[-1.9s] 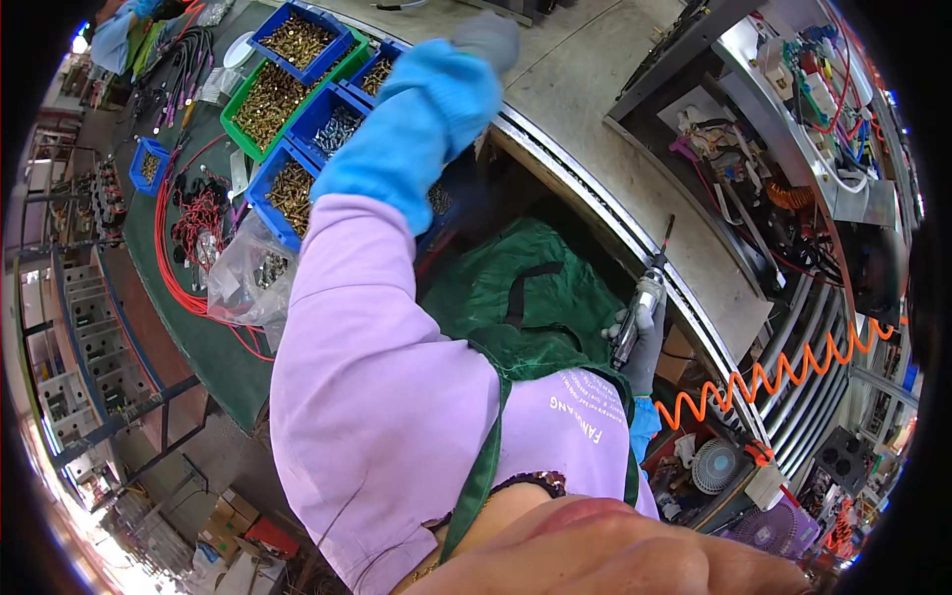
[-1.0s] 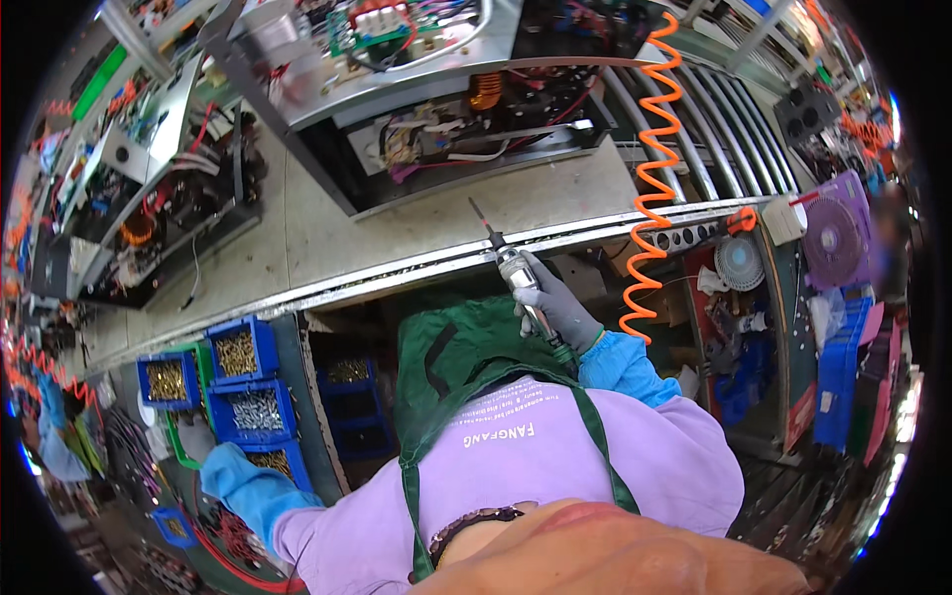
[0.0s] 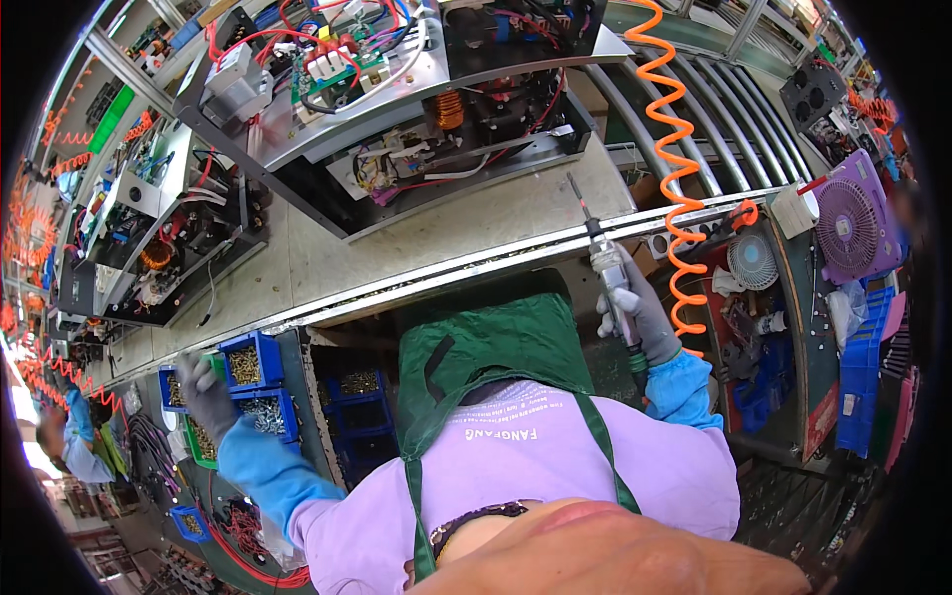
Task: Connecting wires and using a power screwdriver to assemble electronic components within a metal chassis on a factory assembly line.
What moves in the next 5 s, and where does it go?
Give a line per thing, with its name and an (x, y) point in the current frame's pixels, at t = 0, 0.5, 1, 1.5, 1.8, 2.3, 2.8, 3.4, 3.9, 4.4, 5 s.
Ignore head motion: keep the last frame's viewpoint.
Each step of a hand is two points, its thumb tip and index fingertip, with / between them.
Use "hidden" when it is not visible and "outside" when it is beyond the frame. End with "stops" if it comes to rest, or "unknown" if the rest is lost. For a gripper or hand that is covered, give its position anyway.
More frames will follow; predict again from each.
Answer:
pneumatic screwdriver: (611, 277) (613, 261) (613, 259) (614, 259) (617, 257) (653, 183) (648, 164) (650, 123) (650, 106) (644, 105) (610, 231)
small brass screw: hidden (529, 143) (526, 141) (529, 134) (538, 132) (589, 49) (574, 34) hidden hidden hidden hidden
left hand: (185, 361)/(185, 346) (522, 148)/(534, 146) (510, 131)/(527, 136) (517, 120)/(533, 129) (526, 121)/(539, 131) (568, 63)/(562, 40) (580, 51)/(567, 19) (572, 82)/(575, 64) (512, 159)/(525, 148) (509, 148)/(519, 138) (489, 94)/(512, 98)
right hand: (619, 294)/(613, 250) (618, 299)/(614, 220) (618, 299)/(611, 222) (618, 300)/(613, 219) (629, 297)/(615, 220) (666, 215)/(653, 149) (660, 189)/(648, 124) (651, 141)/(633, 80) (659, 104)/(638, 60) (647, 116)/(630, 71) (622, 279)/(605, 194)

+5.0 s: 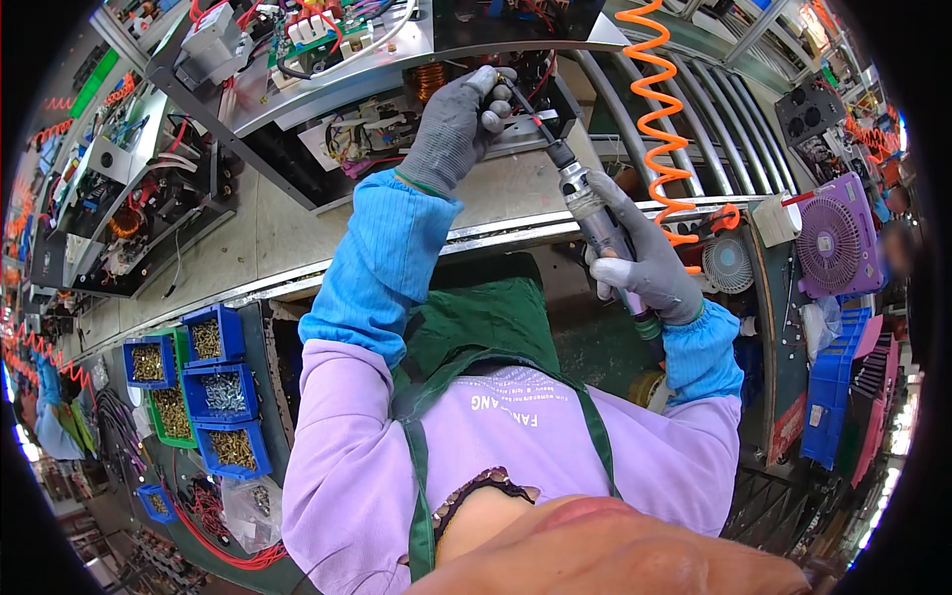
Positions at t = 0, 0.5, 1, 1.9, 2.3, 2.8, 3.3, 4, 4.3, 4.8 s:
pneumatic screwdriver: (595, 220) (605, 239) (650, 259) (720, 239) (697, 196) (689, 165) (681, 156) (687, 136) (691, 129) (688, 122)
small brass screw: (501, 76) (506, 92) (506, 79) (594, 51) (634, 43) (606, 29) (579, 33) hidden hidden hidden
left hand: (483, 69)/(506, 76) (498, 72)/(512, 93) (503, 61)/(520, 83) (576, 50)/(572, 19) (575, 26)/(566, 25) (571, 29)/(553, 29) (562, 31)/(546, 30) (576, 59)/(545, 51) (572, 62)/(544, 48) (569, 65)/(552, 37)
right hand: (604, 270)/(592, 182) (612, 288)/(590, 199) (601, 291)/(587, 198) (665, 285)/(679, 193) (673, 254)/(677, 168) (662, 220)/(659, 139) (662, 193)/(642, 129) (633, 141)/(626, 83) (630, 124)/(627, 69) (637, 116)/(627, 62)

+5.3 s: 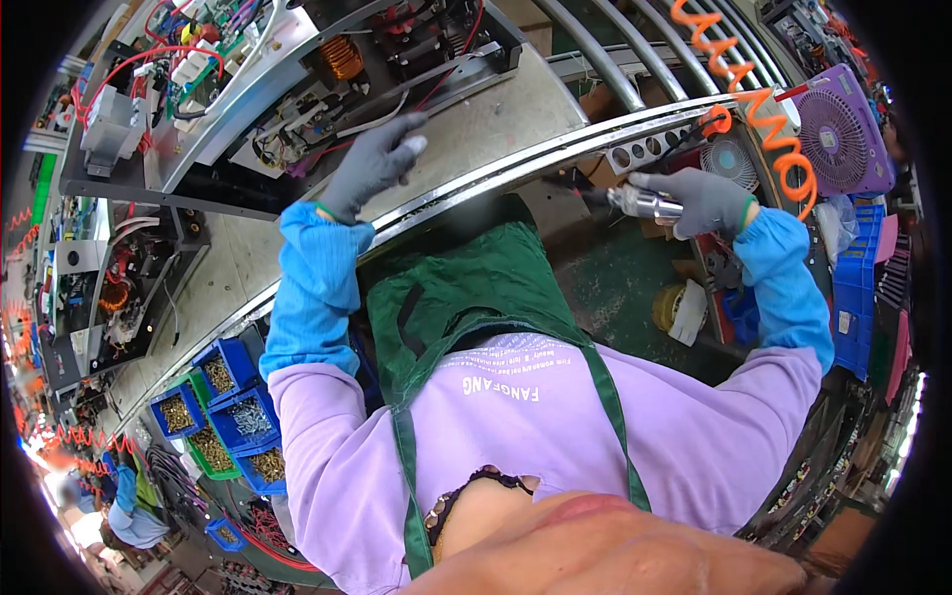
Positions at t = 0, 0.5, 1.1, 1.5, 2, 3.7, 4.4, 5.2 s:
pneumatic screwdriver: (640, 202) (622, 185) stops
metal chassis with green circuit board: (275, 82) (275, 82) (272, 102) (287, 73) (308, 72) outside outside outside
beige pallet board: (439, 149) (439, 149) (439, 149) (439, 149) (392, 172) (577, 37) (583, 70) (584, 10)
left hand: (426, 142)/(426, 120) (373, 151)/(370, 138) (352, 108)/(354, 105) (373, 97)/(390, 113) (174, 184)/(176, 166) outside (378, 78)/(357, 44) (203, 226)/(188, 241)
right hand: (681, 226)/(634, 174) (628, 165)/(633, 160) outside outside outside unknown

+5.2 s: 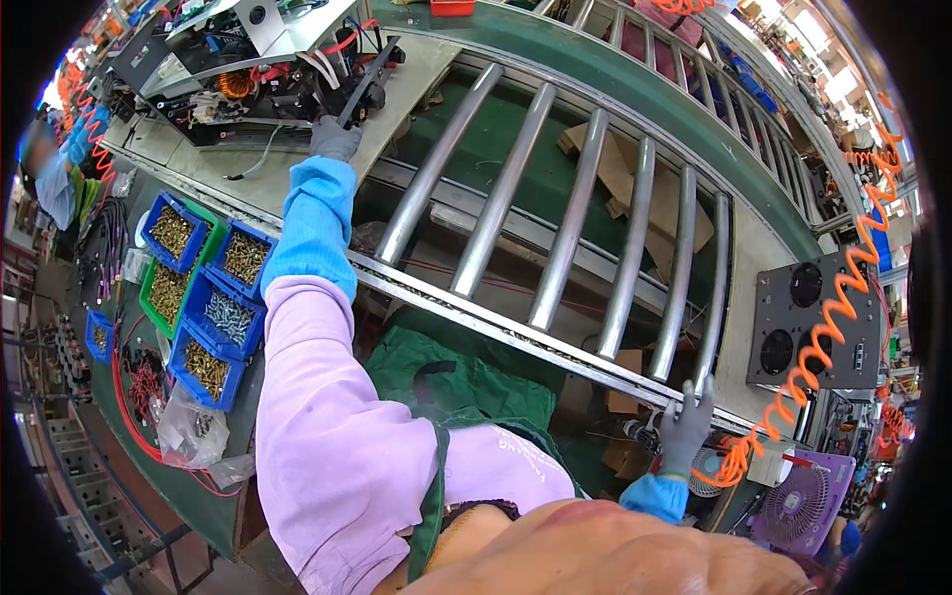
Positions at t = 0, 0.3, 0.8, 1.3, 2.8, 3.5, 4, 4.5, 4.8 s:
metal chassis with white terminal blocks: (253, 67) (284, 61) (412, 95) (557, 168) (559, 208) (655, 267) (640, 204) (649, 203) (668, 224)
beige pallet board: (260, 167) (280, 170) (387, 226) (498, 277) (524, 291) (515, 273) stops
left hand: (356, 128)/(332, 121) (396, 148)/(376, 131) (579, 251)/(562, 202) (409, 173)/(378, 153) (425, 169)/(412, 153) (416, 173)/(404, 153) (416, 168)/(406, 148) (416, 164)/(407, 147) (410, 164)/(399, 149)
right hand: (676, 405)/(690, 385) (669, 382)/(677, 362) (649, 136)/(643, 136) (761, 227)/(758, 214) (649, 320)/(660, 323) (789, 279)/(795, 263) (793, 189)/(788, 175) (763, 175)/(755, 164) (810, 212)/(811, 199)

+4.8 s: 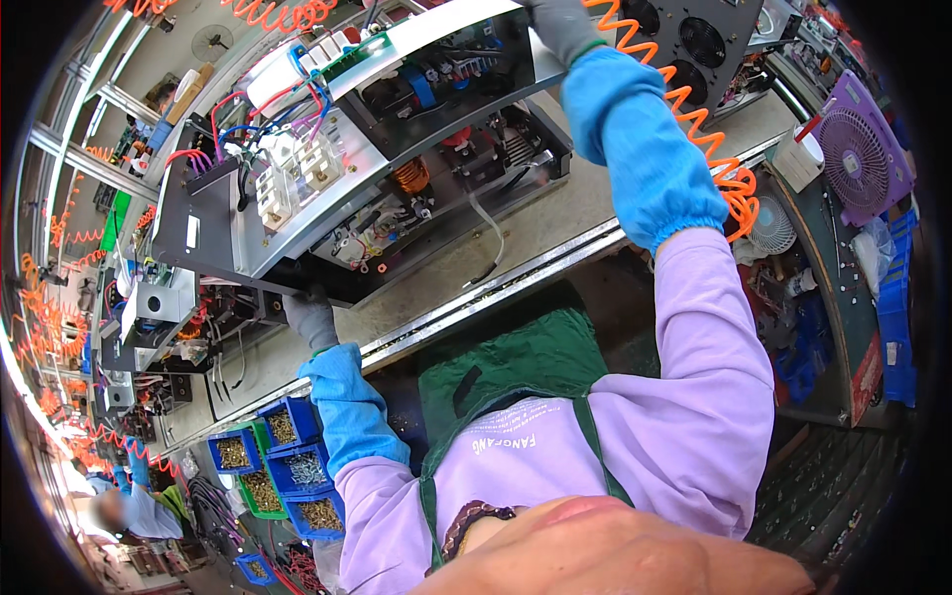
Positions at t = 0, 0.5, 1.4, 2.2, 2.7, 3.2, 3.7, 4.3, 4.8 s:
metal chassis with white terminal blocks: (364, 164) (361, 175) (369, 222) (346, 225) stops
long red wire: hidden hidden hidden hidden outside (245, 490) (317, 440) (608, 269) (554, 149)
left hand: (314, 281)/(300, 280) (318, 277)/(301, 275) (339, 284)/(319, 284) (307, 582)/(303, 590) outside (236, 527)/(234, 516) (296, 447)/(302, 437) (430, 403)/(441, 389) (478, 124)/(486, 78)
right hand: outside (560, 29)/(549, 17) (523, 128)/(516, 100) (542, 208)/(547, 188) (542, 204)/(545, 189) (435, 271)/(427, 256) (401, 403)/(393, 396) (562, 31)/(552, 16) (523, 84)/(516, 72)

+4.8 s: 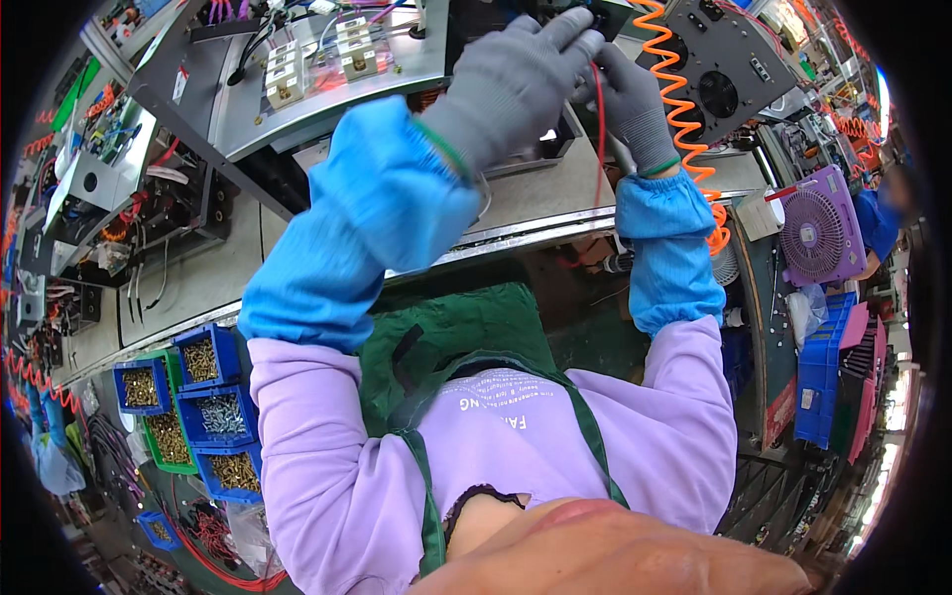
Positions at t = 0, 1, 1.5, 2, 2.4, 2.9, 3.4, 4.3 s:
long red wire: (601, 126) (553, 122) (518, 97) (512, 119) (609, 136) (628, 196) (625, 152) (449, 166)
left hand: (555, 77)/(583, 43) (516, 84)/(535, 57) (544, 89)/(550, 97) (532, 123)/(533, 118) (503, 216)/(494, 206) (426, 237)/(426, 226) (448, 185)/(447, 177) (402, 186)/(394, 190)
right hand: (589, 63)/(584, 51) (577, 56)/(580, 49) (574, 55)/(577, 63) (570, 84)/(562, 58) (549, 109)/(552, 111) (555, 100)/(559, 93) (524, 119)/(523, 126) (521, 122)/(526, 113)

